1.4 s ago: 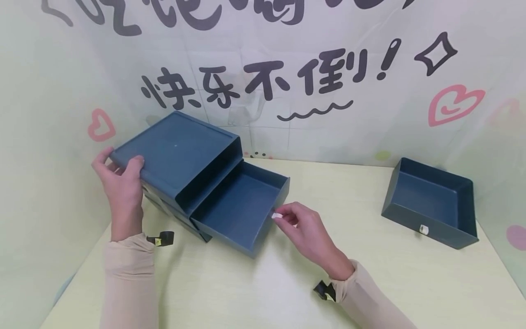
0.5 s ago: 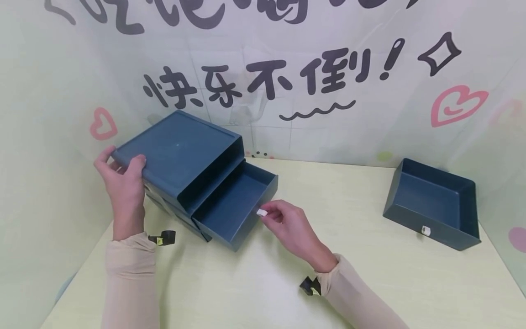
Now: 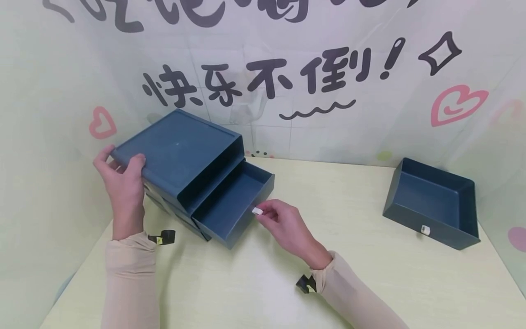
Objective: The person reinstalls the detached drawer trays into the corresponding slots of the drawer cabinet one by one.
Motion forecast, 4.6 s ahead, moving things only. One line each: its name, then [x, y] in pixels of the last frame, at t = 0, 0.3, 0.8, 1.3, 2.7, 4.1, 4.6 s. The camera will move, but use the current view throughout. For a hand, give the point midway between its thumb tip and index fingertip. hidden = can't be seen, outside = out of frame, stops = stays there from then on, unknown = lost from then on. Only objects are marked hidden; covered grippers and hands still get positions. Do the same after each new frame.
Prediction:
dark blue drawer tray with white pull tab: [233, 204] [231, 202] [229, 201] [226, 200] [220, 197] stops
right hand: [249, 214] [246, 214] [240, 210] [236, 207] [223, 199] [225, 195] [254, 191]

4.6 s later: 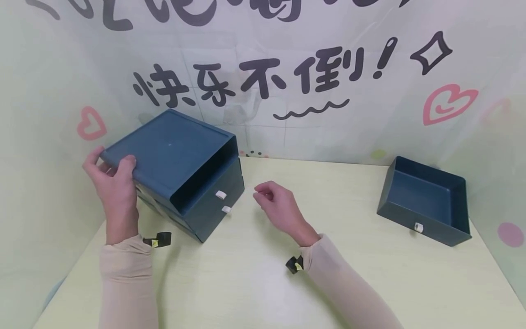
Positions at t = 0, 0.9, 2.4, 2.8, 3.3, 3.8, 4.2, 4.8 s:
dark blue drawer tray with white pull tab: [424, 200] [424, 200] [426, 197] [426, 197] [426, 197] [427, 196] [425, 194] [413, 191]
right hand: [248, 192] [327, 187] [411, 233] [407, 231] [407, 232] [412, 227] [415, 224] [410, 222]

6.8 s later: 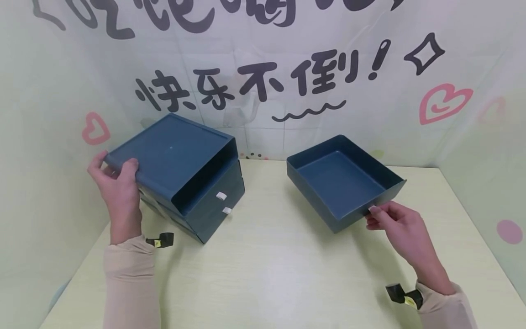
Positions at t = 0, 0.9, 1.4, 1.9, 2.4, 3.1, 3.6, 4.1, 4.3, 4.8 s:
dark blue drawer tray with white pull tab: [344, 182] [320, 186] [294, 188] [274, 193] [261, 197] [251, 199] [248, 200] [246, 199] [244, 199] [241, 198]
right hand: [362, 212] [347, 215] [328, 214] [312, 218] [302, 222] [294, 223] [291, 223] [289, 221] [287, 219] [280, 218]

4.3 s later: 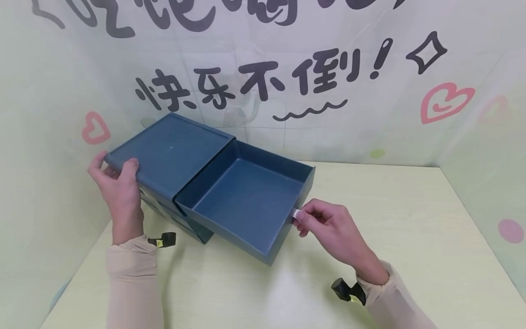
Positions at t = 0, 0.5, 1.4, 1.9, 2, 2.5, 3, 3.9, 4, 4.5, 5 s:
dark blue drawer tray with white pull tab: [246, 199] [243, 198] [237, 194] [235, 193] [234, 193] [230, 192] [228, 191] [223, 187] [222, 187] [217, 187] [215, 186]
right hand: [289, 220] [283, 218] [272, 209] [267, 207] [266, 206] [258, 205] [254, 203] [241, 198] [238, 197] [232, 197] [227, 193]

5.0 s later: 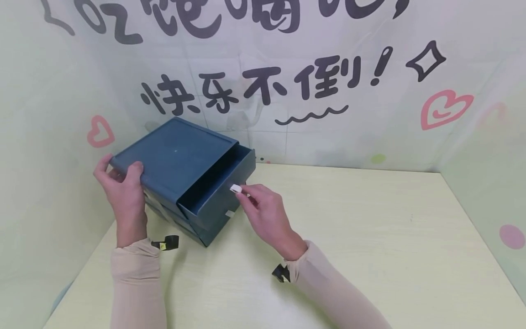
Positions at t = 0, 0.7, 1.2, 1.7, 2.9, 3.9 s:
dark blue drawer tray with white pull tab: [219, 187] [215, 183] [212, 183] stops
left hand: [118, 160] [119, 155] [119, 155] [119, 155] [120, 155] [119, 136]
right hand: [230, 194] [220, 188] [215, 187] [213, 185] [211, 183] [269, 162]

